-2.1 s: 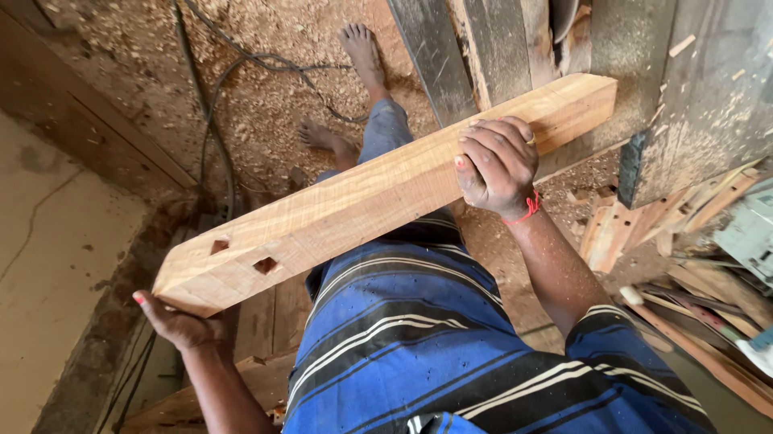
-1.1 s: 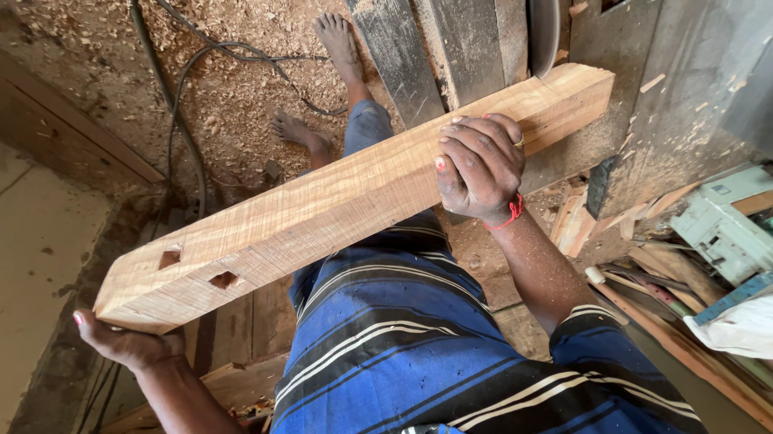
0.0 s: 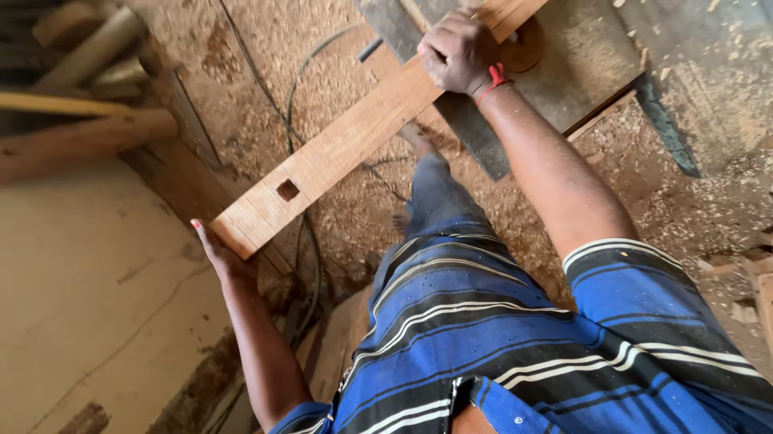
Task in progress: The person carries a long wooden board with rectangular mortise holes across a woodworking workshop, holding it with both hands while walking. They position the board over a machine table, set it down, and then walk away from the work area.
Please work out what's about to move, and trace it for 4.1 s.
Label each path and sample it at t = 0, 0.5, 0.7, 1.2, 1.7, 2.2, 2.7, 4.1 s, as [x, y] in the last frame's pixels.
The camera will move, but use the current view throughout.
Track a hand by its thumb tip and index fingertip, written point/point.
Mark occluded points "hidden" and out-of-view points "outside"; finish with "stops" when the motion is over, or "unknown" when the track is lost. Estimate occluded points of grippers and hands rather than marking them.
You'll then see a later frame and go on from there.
long wooden beam with mortise holes: [374, 121] [372, 114] [369, 109] [364, 104] [360, 98] [352, 91] [364, 105] [407, 174]
left hand: [194, 226]/[215, 216] [196, 214]/[219, 204] [193, 213]/[213, 207] [190, 206]/[210, 201] [185, 202]/[206, 196] [180, 196]/[200, 193] [192, 205]/[207, 205] [237, 276]/[258, 272]
right hand: [425, 46]/[431, 51] [417, 39]/[425, 44] [413, 34]/[422, 40] [406, 27]/[417, 33] [402, 18]/[413, 25] [398, 8]/[407, 12] [411, 25]/[423, 36] [442, 101]/[453, 98]

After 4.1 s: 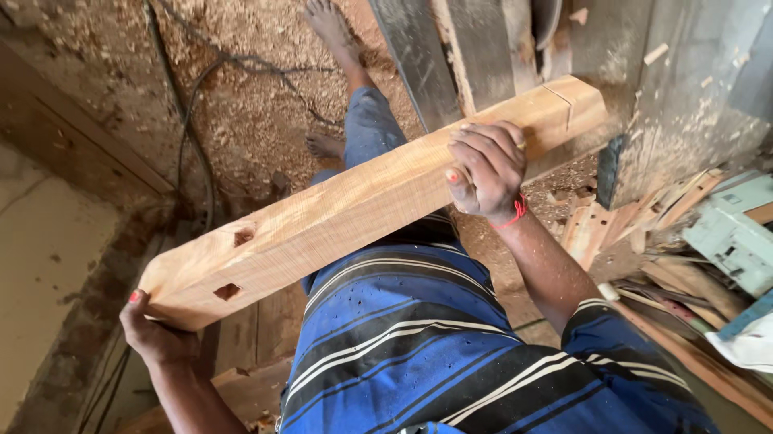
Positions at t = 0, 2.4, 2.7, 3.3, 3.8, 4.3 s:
long wooden beam with mortise holes: [372, 203] [279, 55] [288, 83] [380, 159] [385, 176] [413, 202]
left hand: [136, 296]/[158, 270] [9, 211]/[36, 177] [21, 214]/[46, 177] [128, 263]/[169, 220] [192, 289]/[187, 253] [179, 286]/[211, 258]

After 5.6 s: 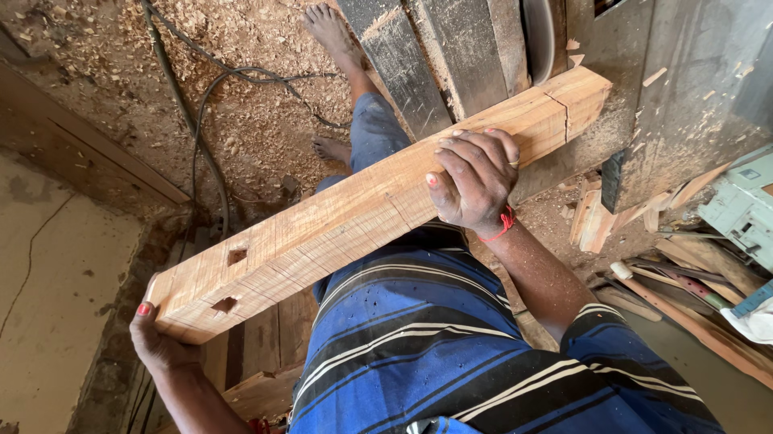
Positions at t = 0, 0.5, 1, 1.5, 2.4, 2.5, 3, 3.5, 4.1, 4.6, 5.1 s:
long wooden beam with mortise holes: [378, 205] [372, 202] [362, 177] [366, 220] [306, 163] [298, 157] [334, 162] [338, 145] [332, 129] [336, 186] [516, 193]
left hand: [149, 307]/[162, 281] [135, 304]/[149, 276] [109, 278]/[121, 257] [163, 258]/[177, 243] [162, 278]/[200, 277] [160, 281]/[198, 274] [125, 283]/[161, 256] [114, 286]/[148, 251] [107, 285]/[140, 248] [137, 295]/[163, 260] [363, 235]/[385, 221]
right hand: [430, 174]/[438, 154] [423, 165]/[432, 146] [413, 142]/[424, 132] [496, 191]/[501, 189] unknown

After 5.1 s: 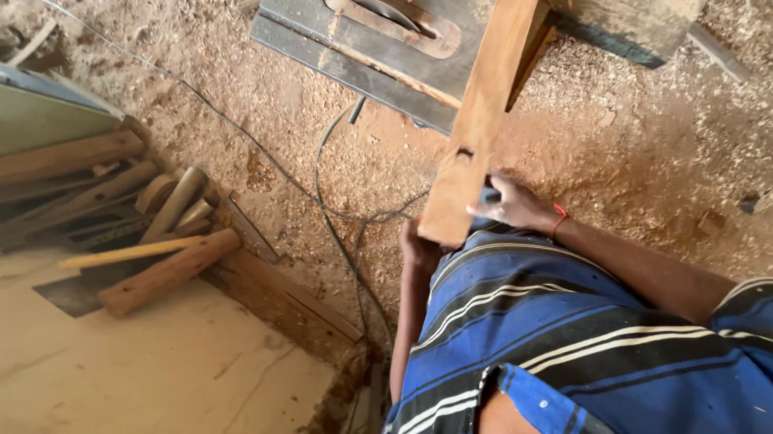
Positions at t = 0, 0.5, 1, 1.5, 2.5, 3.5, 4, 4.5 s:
long wooden beam with mortise holes: [486, 102] [582, 25] [620, 3] [667, 27] outside outside outside outside
left hand: [413, 218]/[436, 210] [657, 139]/[649, 137] [713, 59]/[650, 66] [708, 63]/outside [746, 8]/[624, 57] [567, 133]/[544, 143] [517, 258]/[520, 266] [494, 259]/[499, 264]
right hand: [473, 208]/[481, 176] [664, 163]/[699, 77] [748, 102]/[750, 8] outside [726, 90]/[760, 30] [628, 25]/outside outside outside

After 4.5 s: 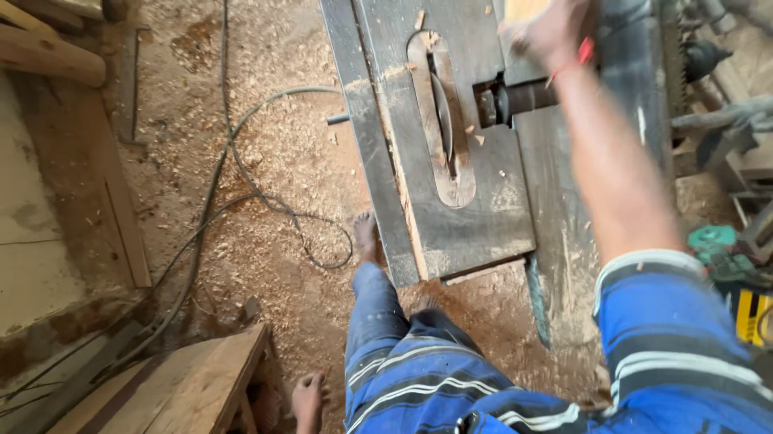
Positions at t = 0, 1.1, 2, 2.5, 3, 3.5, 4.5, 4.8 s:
long wooden beam with mortise holes: [523, 7] [566, 269] [560, 155] outside outside [518, 167] [570, 257] [566, 214]
left hand: [324, 358]/[323, 363] [589, 366]/[544, 350] [431, 320]/[427, 321] [342, 330]/[344, 331] [336, 328]/[336, 329] [509, 286]/[489, 275] [580, 346]/[557, 352] [480, 339]/[468, 337]
right hand: [498, 28]/outside [549, 409]/[600, 384] [533, 241]/[597, 200] [526, 23]/outside outside [522, 289]/[555, 260] [556, 384]/[606, 367] [547, 318]/[603, 287]

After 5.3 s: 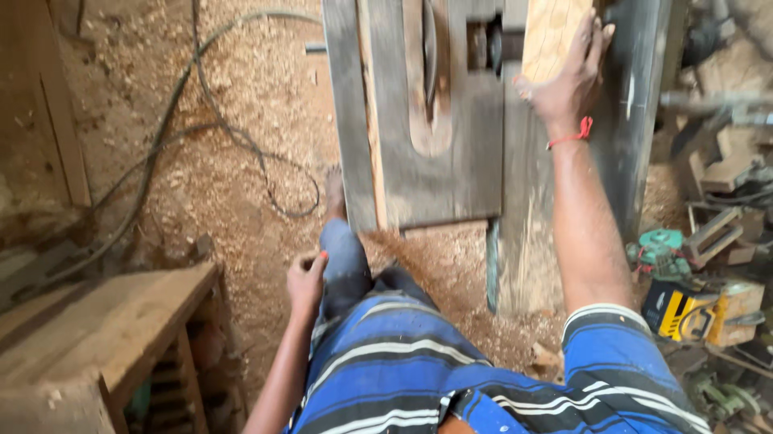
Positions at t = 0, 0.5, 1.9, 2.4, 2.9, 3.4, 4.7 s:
long wooden beam with mortise holes: [556, 27] outside [527, 228] [544, 162] outside outside [515, 240]
left hand: [323, 256]/[321, 259] [322, 263]/[317, 263] [536, 309]/[485, 285] [412, 270]/[412, 271] [290, 284]/[295, 290] [287, 291]/[292, 297] [533, 330]/[503, 309]
right hand: [524, 83]/[595, 10] outside [491, 349]/[539, 339] [500, 239]/[568, 211] [535, 4]/outside outside [490, 364]/[533, 350]

